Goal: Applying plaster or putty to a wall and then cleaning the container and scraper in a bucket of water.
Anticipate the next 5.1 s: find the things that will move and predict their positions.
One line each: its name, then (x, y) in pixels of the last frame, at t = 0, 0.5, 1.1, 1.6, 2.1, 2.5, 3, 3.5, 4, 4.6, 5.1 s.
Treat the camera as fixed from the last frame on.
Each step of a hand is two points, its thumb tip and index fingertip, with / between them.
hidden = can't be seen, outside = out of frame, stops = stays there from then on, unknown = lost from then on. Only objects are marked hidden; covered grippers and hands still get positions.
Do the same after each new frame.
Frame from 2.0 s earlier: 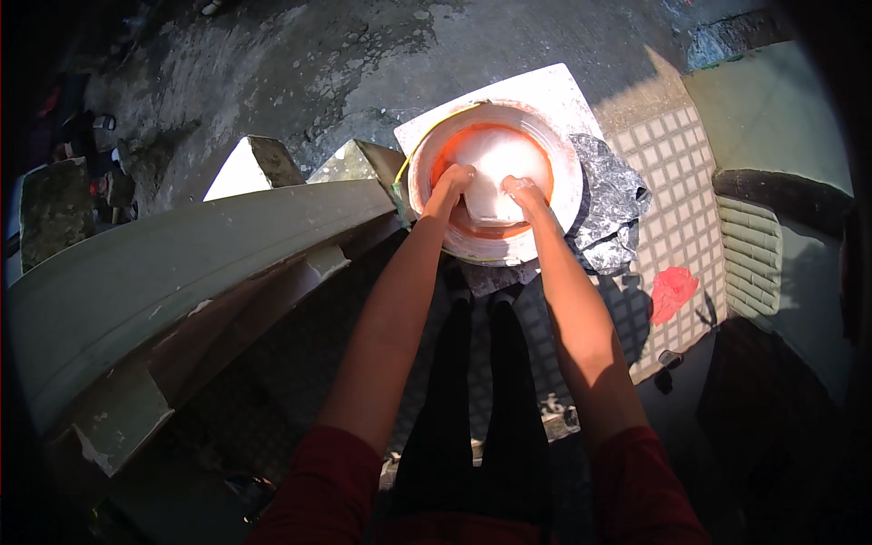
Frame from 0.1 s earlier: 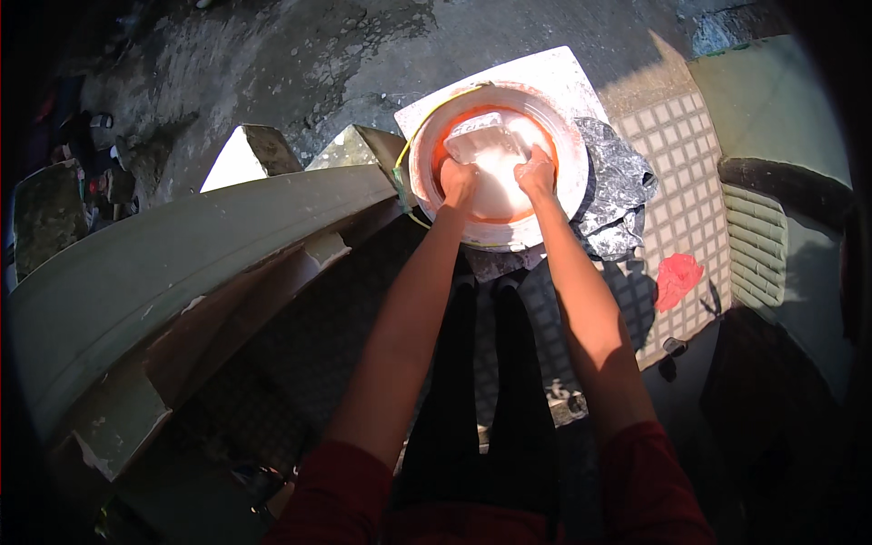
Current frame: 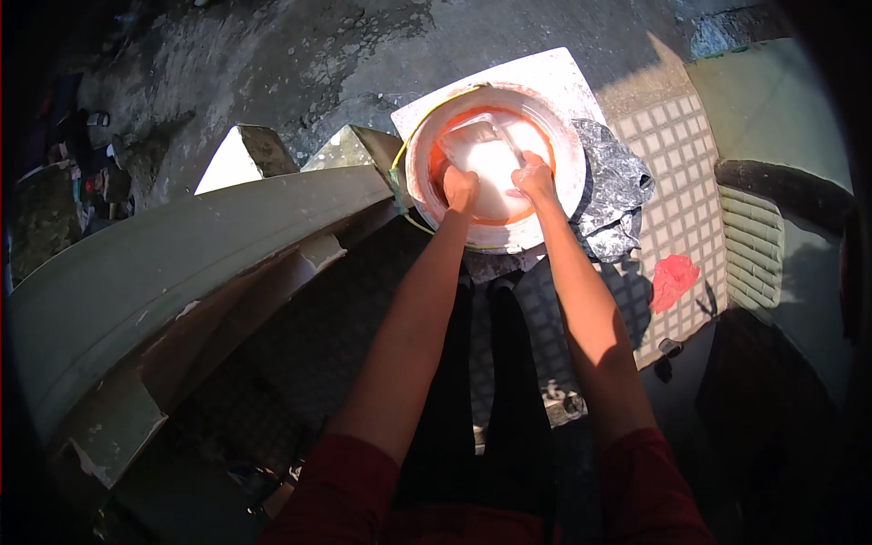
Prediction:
left hand: (471, 174)/(461, 174) (477, 188)/(465, 179) (471, 194)/(469, 194) (471, 179)/(463, 179) (468, 148)/(457, 155) (459, 132)/(460, 154) (500, 158)/(456, 131) (488, 153)/(458, 155) (477, 144)/(463, 159) (476, 139)/(464, 160) (490, 150)/(457, 142)
right hand: (517, 170)/(519, 162) (515, 181)/(512, 172) (512, 186)/(507, 169) (513, 194)/(512, 169) (510, 203)/(511, 183) (512, 192)/(507, 196) (478, 175)/(474, 169) (505, 176)/(506, 165) (491, 178)/(483, 167) (502, 191)/(492, 188) (510, 175)/(507, 170)

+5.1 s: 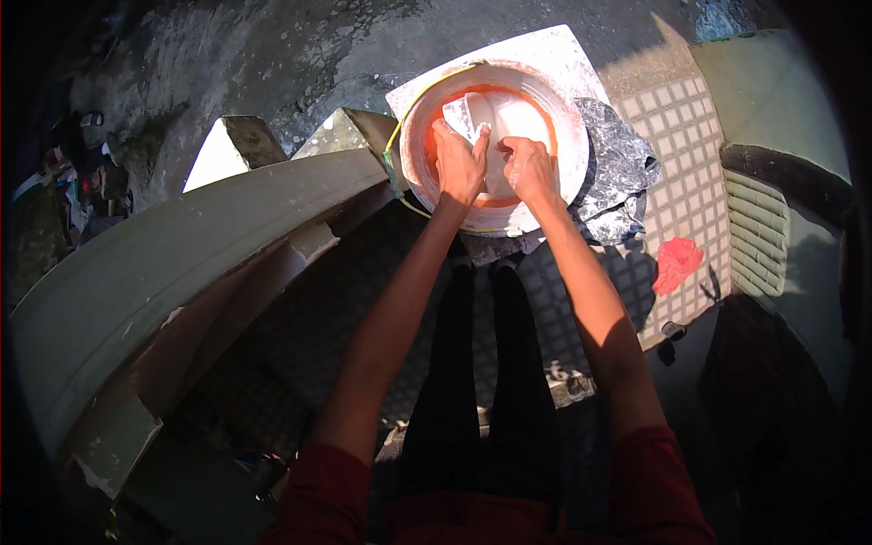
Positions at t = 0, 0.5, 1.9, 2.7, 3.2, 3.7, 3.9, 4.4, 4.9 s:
clear rectangular plastic container: (470, 136) (477, 145) (503, 133) (495, 129) (494, 143) stops
left hand: (484, 129)/(450, 122) (459, 123)/(450, 139) (495, 140)/(483, 140) (470, 112)/(481, 113) (471, 145)/(467, 144) stops
right hand: (506, 155)/(503, 150) (507, 129)/(508, 131) (500, 153)/(515, 102) (513, 175)/(512, 121) (510, 151)/(525, 107) (504, 152)/(518, 108) (505, 149)/(521, 107) (509, 150)/(527, 113) (497, 151)/(523, 114)

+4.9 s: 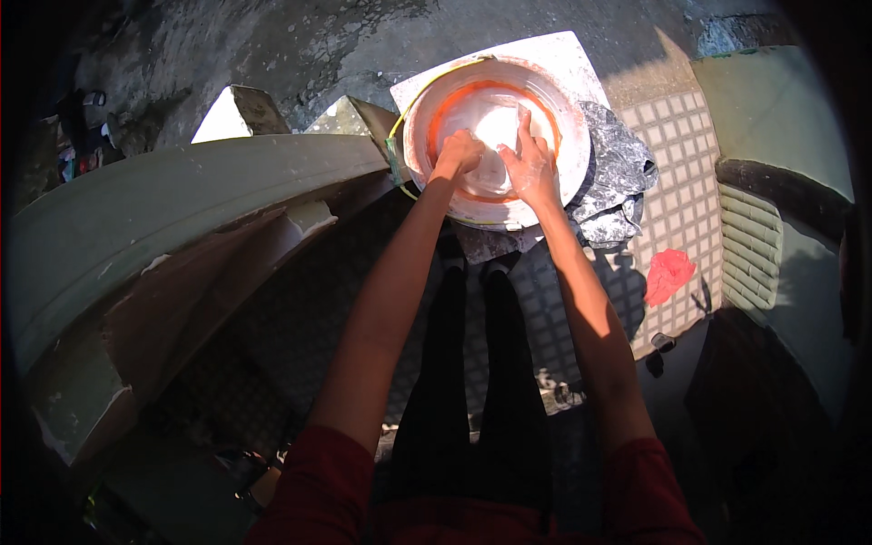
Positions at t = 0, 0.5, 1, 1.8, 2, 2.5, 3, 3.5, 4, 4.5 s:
clear rectangular plastic container: (493, 146) (498, 142) (505, 158) (472, 290) (469, 274) (465, 245) (471, 244) (474, 246) stops
plaster-coated flat red scraper: (495, 243) (495, 243) (495, 243) (495, 243) (495, 243) (495, 243) (520, 247) (577, 245) (508, 135) (503, 135)
left hand: (477, 146)/(468, 142) (473, 140)/(465, 139) (464, 154)/(453, 148) (440, 286)/(439, 271) (440, 272)/(440, 259) (437, 242)/(437, 231) (445, 241)/(444, 231) (447, 240)/(448, 232) (459, 261)/(448, 263) (493, 151)/(476, 136)
right hand: (500, 149)/(528, 114) (512, 145)/(534, 112) (529, 158)/(537, 128) (506, 284)/(514, 260) (496, 274)/(504, 253) (488, 251)/(496, 234) (535, 243)/(533, 243) (598, 259)/(596, 255) (512, 163)/(515, 147) (498, 165)/(503, 161)

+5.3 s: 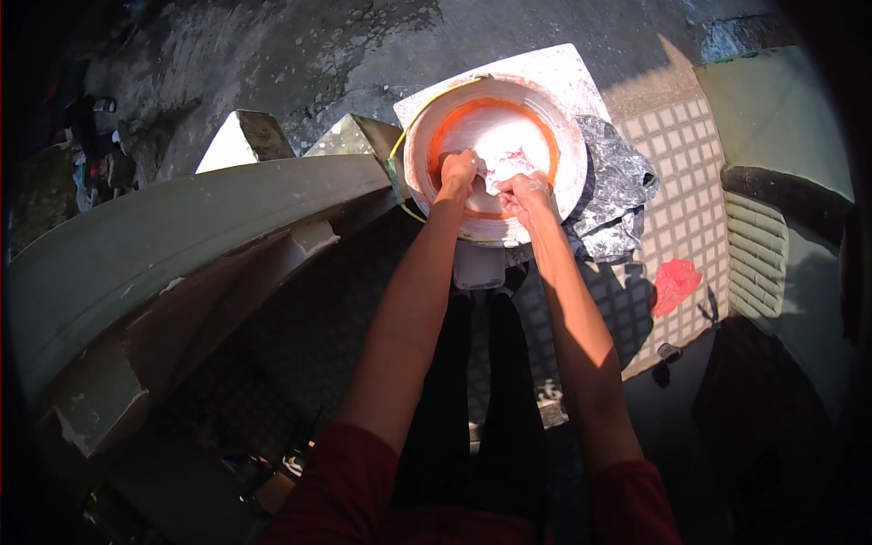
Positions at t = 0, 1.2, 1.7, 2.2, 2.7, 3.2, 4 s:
plaster-coated flat red scraper: (505, 168) (495, 174) (492, 172) (506, 182) (496, 160) (505, 154) (481, 165)
left hand: (476, 155)/(474, 170) (497, 161)/(486, 163) (484, 152)/(477, 160) (510, 157)/(497, 170) (476, 151)/(471, 163) (484, 151)/(484, 161) (468, 140)/(471, 154)
right hand: (498, 185)/(506, 180) (498, 188)/(501, 184) (496, 191)/(503, 178) (515, 194)/(518, 187) (515, 175)/(510, 160) (530, 165)/(531, 152) (500, 185)/(486, 159)

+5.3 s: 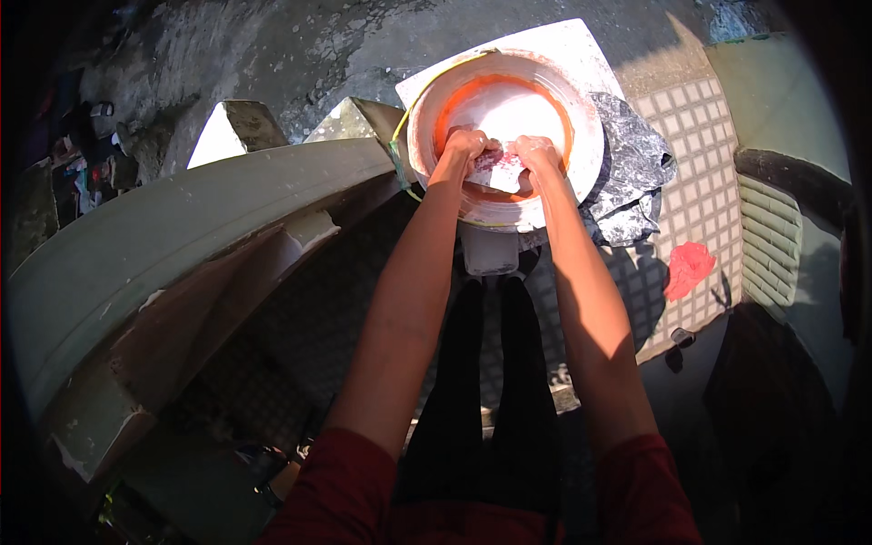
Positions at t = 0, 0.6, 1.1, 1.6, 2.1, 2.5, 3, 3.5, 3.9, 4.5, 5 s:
plaster-coated flat red scraper: (497, 168) (507, 165) (502, 160) (492, 160) (502, 157) (503, 164) (499, 163) (509, 161) (504, 160) (510, 161) (519, 155)
left hand: (495, 144)/(484, 151) (506, 137)/(506, 131) (489, 131)/(488, 139) (484, 132)/(478, 143) (491, 138)/(487, 140) (499, 140)/(492, 136) (492, 139)/(485, 139) (500, 140)/(494, 132) (491, 137)/(487, 132) (497, 137)/(494, 138) (491, 120)/(489, 137)
right hand: (511, 146)/(514, 152) (517, 140)/(516, 140) (512, 134)/(511, 135) (514, 140)/(516, 138) (515, 139)/(514, 135) (513, 137)/(513, 137) (506, 140)/(505, 131) (520, 133)/(517, 129) (521, 135)/(516, 131) (515, 134)/(521, 127) (510, 140)/(512, 137)

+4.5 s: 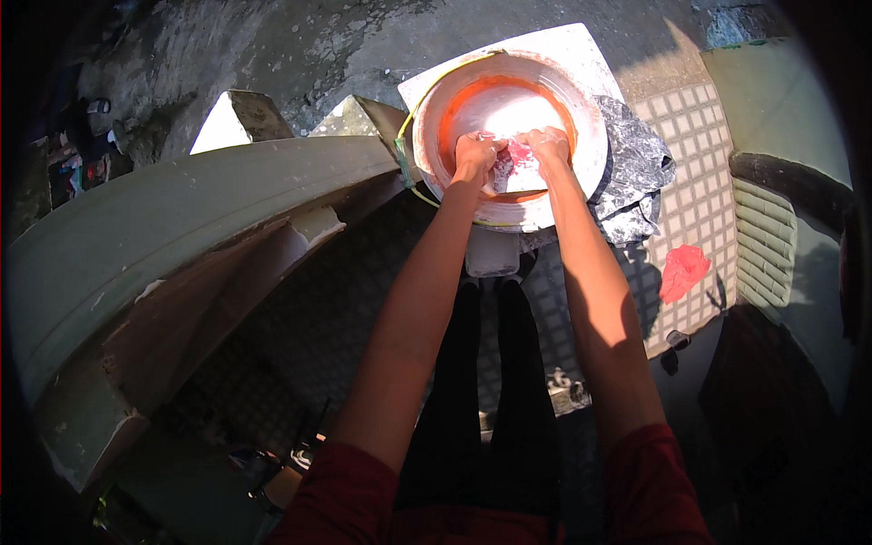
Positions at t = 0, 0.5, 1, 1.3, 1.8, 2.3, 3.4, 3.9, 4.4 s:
plaster-coated flat red scraper: (514, 163) (522, 157) (512, 151) (508, 150) (510, 146) (507, 143) (504, 145) (508, 146) (509, 159)
left hand: (501, 139)/(498, 140) (496, 122)/(492, 139) (495, 125)/(493, 138) (494, 122)/(494, 132) (493, 125)/(482, 134) (497, 130)/(493, 130) (502, 140)/(500, 134) (489, 135)/(485, 141) (496, 133)/(494, 147)
right hand: (518, 136)/(524, 130) (514, 142)/(515, 139) (505, 143)/(507, 135) (511, 149)/(509, 138) (510, 144)/(510, 135) (516, 146)/(516, 130) (527, 149)/(544, 124) (524, 144)/(522, 131) (517, 149)/(517, 147)

